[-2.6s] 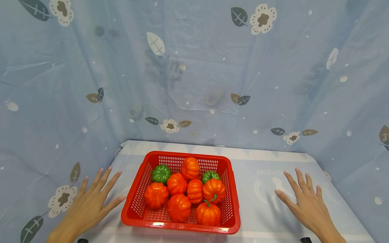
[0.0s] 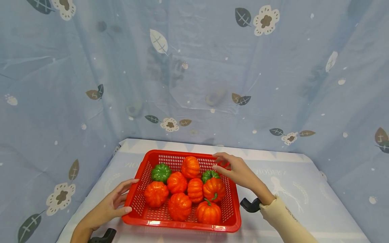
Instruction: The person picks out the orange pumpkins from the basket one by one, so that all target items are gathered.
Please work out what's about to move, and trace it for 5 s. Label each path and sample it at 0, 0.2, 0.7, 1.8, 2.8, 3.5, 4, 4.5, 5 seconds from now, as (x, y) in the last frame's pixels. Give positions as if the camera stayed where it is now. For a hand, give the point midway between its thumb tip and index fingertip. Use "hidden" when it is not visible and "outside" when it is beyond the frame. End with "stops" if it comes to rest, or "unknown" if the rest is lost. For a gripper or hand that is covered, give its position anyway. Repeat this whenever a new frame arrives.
orange toy pumpkin: (214, 190) (214, 190) (214, 190) (214, 191) (219, 175) (232, 171) (245, 168) (250, 168) (248, 166)
right hand: (211, 163) (205, 162) (204, 185) (211, 194) (216, 175) (231, 170) (243, 166) (248, 165) (248, 163)

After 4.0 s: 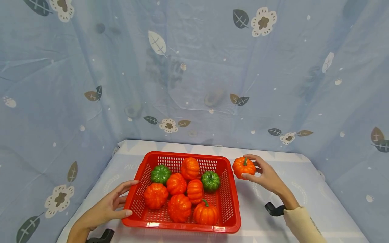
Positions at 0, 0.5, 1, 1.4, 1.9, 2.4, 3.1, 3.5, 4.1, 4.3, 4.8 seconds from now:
right hand: (242, 166) (247, 165) (247, 163) (246, 163) (247, 162) (253, 155) (229, 152) (211, 155) (202, 156) (196, 156) (185, 163)

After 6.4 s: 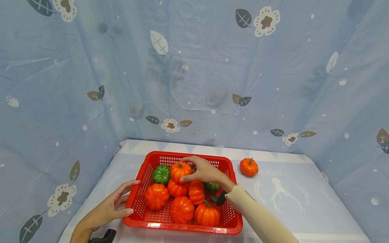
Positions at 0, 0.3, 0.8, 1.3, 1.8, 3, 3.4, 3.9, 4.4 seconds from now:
orange toy pumpkin: (181, 172) (181, 172) (187, 167) (200, 161) (217, 158) (251, 159) (261, 163) (269, 165) (271, 166)
right hand: (178, 170) (178, 170) (184, 165) (197, 160) (215, 158) (250, 158) (261, 160) (269, 162) (271, 164)

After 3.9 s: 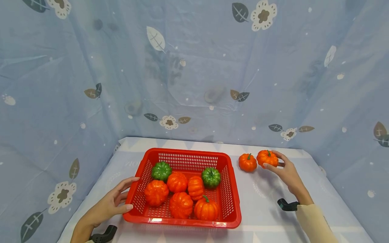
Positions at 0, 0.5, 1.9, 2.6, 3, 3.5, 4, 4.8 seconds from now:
orange toy pumpkin: (196, 188) (196, 188) (196, 188) (196, 188) (196, 188) (196, 188) (196, 188) (199, 181)
right hand: (268, 157) (269, 159) (264, 148) (222, 145) (200, 151) (187, 166) (185, 180) (192, 182)

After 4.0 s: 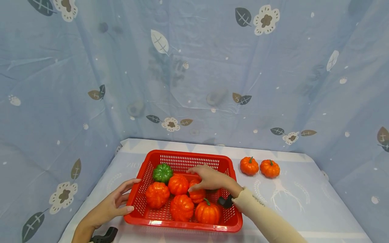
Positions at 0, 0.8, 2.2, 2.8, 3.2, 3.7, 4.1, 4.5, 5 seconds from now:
orange toy pumpkin: (197, 191) (201, 183) (216, 162) (232, 160) (246, 159) (264, 160) (275, 163) (285, 164) (292, 167)
right hand: (186, 183) (193, 185) (213, 162) (231, 159) (245, 158) (265, 159) (276, 161) (286, 162) (294, 166)

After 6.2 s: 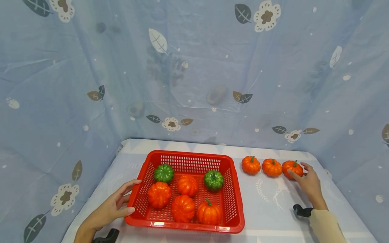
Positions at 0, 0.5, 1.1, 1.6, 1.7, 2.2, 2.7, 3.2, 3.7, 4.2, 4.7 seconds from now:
orange toy pumpkin: (188, 186) (188, 186) (188, 186) (188, 186) (188, 186) (188, 186) (188, 186) (188, 186) (188, 186) (194, 185) (196, 176)
right hand: (296, 167) (285, 156) (253, 151) (231, 156) (227, 157) (205, 158) (188, 169) (179, 180) (179, 187) (186, 190) (187, 180)

